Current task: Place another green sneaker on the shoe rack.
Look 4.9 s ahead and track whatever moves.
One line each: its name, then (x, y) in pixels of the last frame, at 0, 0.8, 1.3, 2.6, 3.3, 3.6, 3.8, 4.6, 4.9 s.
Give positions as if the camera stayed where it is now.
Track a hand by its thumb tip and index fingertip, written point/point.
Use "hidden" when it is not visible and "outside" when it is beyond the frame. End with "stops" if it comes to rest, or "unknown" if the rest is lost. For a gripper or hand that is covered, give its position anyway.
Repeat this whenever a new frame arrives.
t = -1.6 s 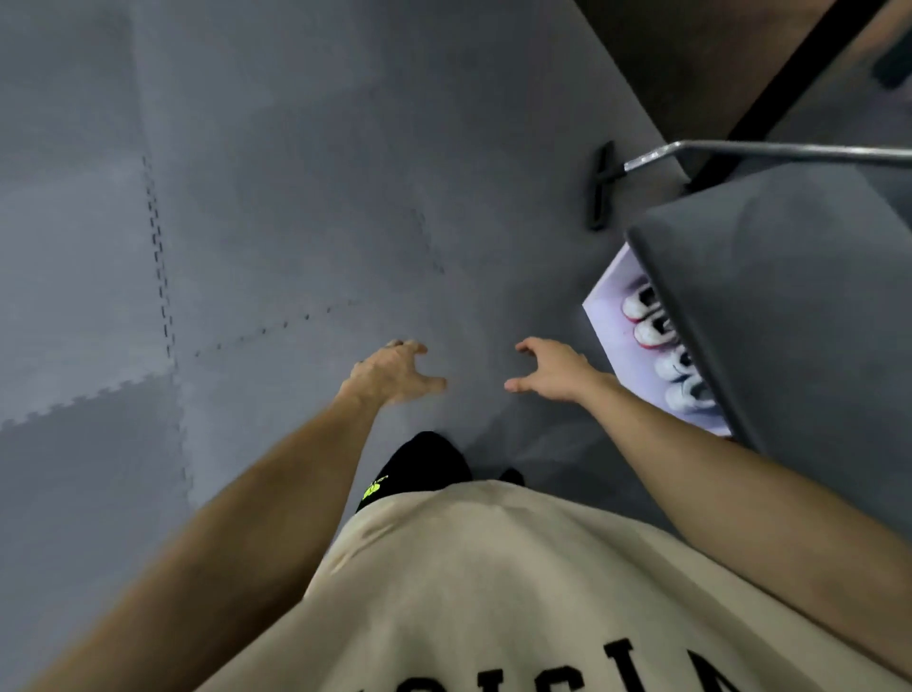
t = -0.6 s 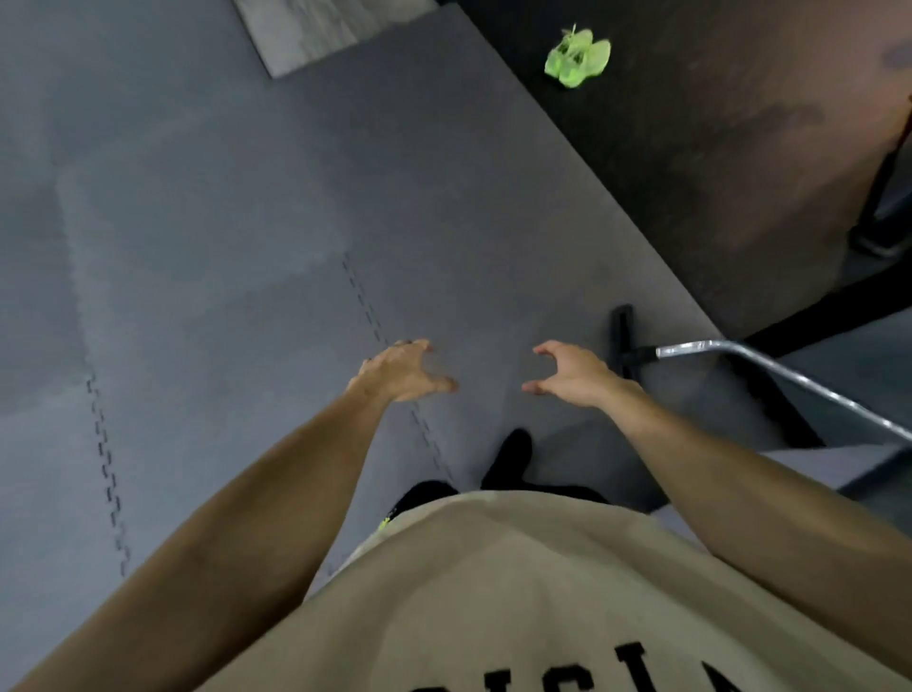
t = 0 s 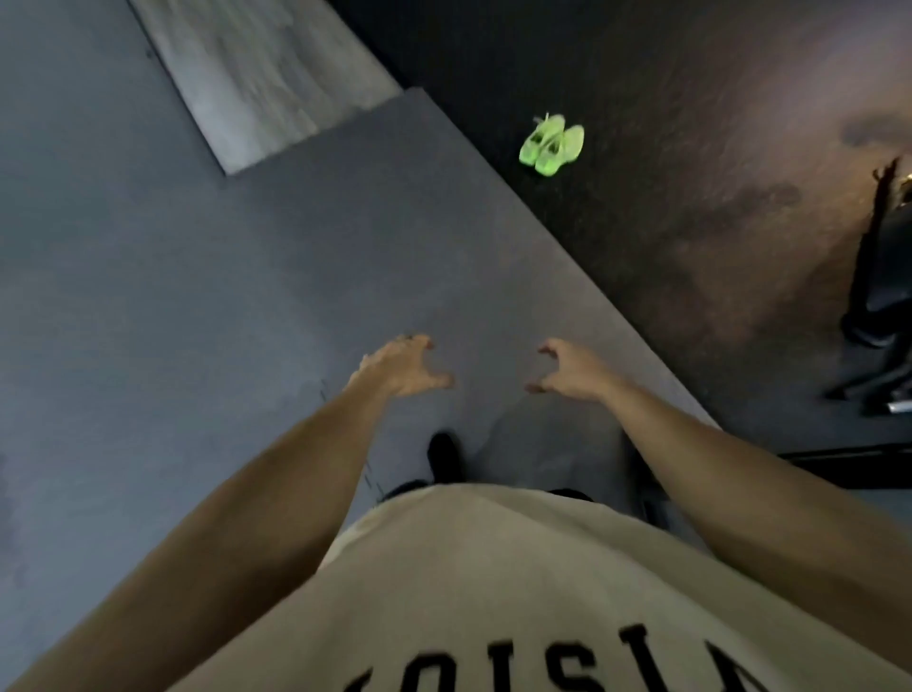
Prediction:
neon green sneaker: (540, 140) (540, 140) (540, 140) (540, 140) (542, 140) (545, 116) (554, 79) outside outside
neon green sneaker: (560, 150) (560, 150) (560, 150) (560, 150) (562, 150) (563, 128) (573, 93) outside outside
left hand: (458, 372)/(432, 335) (457, 90)/(445, 81) outside (540, 98)/(543, 96) (528, 149)/(529, 149) (532, 121)/(532, 120) (540, 85)/(540, 80) outside outside
right hand: (519, 379)/(538, 342) (498, 118)/(519, 113) (510, 21)/(533, 22) (553, 102)/(567, 104) (545, 157)/(543, 157) (547, 130)/(544, 131) (557, 94)/(553, 96) outside outside

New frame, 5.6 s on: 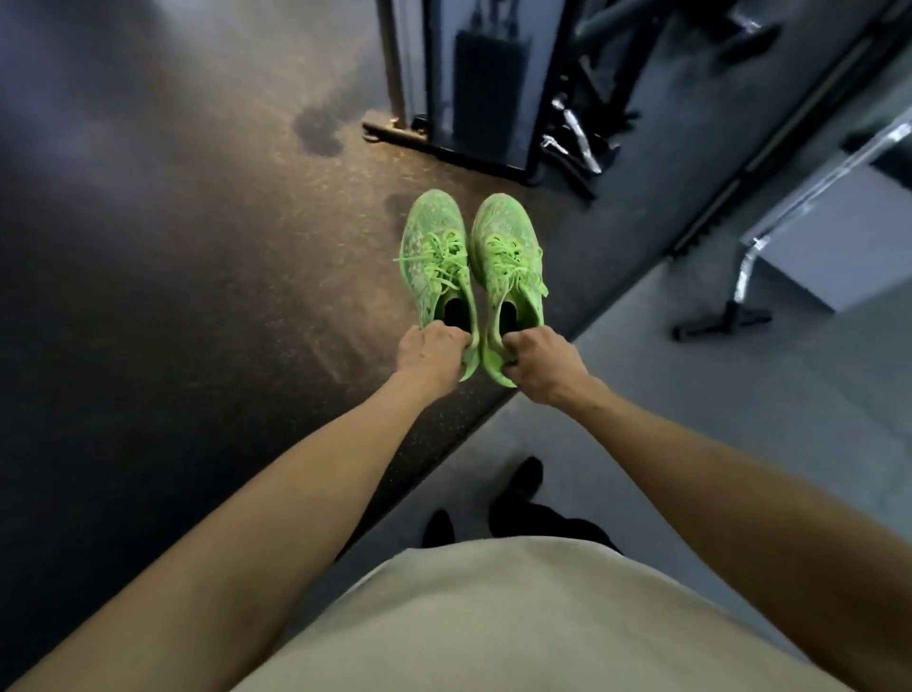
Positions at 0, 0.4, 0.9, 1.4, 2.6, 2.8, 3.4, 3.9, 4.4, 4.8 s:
neon green sneaker: (439, 275) (689, 329) outside outside outside outside outside outside outside outside
neon green sneaker: (509, 281) (772, 376) outside outside outside outside outside outside outside outside
left hand: (465, 356)/(472, 350) (666, 413)/(672, 416) outside outside outside outside outside outside outside outside
right hand: (519, 369)/(520, 370) (721, 455)/(733, 465) outside outside outside outside outside outside outside outside

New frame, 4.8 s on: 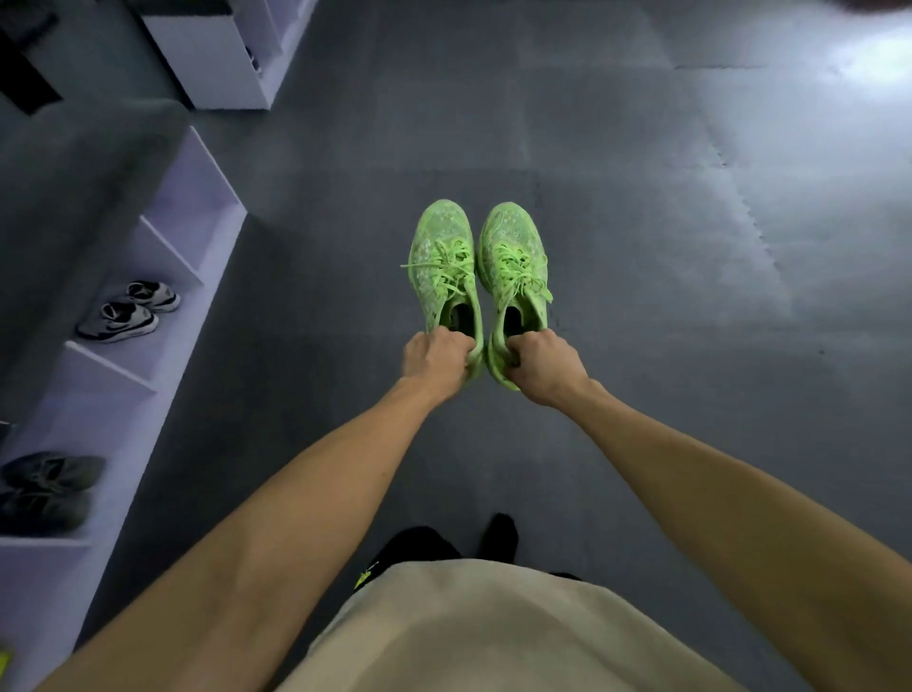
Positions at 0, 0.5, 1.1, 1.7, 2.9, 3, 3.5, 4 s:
neon green sneaker: (445, 281) (284, 191) (121, 223) (66, 314) (69, 426) stops
neon green sneaker: (514, 285) (334, 167) (158, 176) (91, 268) (85, 395) (82, 397) stops
left hand: (453, 360)/(458, 363) (328, 251)/(333, 247) (203, 253)/(201, 254) (153, 325)/(148, 320) (113, 428)/(108, 429) (107, 430)/(101, 430) (98, 429)/(90, 427) (108, 430)/(79, 428)
right hand: (518, 361)/(519, 365) (370, 226)/(370, 225) (227, 211)/(227, 209) (169, 278)/(168, 278) (121, 401)/(117, 404) (116, 404)/(111, 406) (109, 410)/(106, 411) (107, 415)/(87, 407)

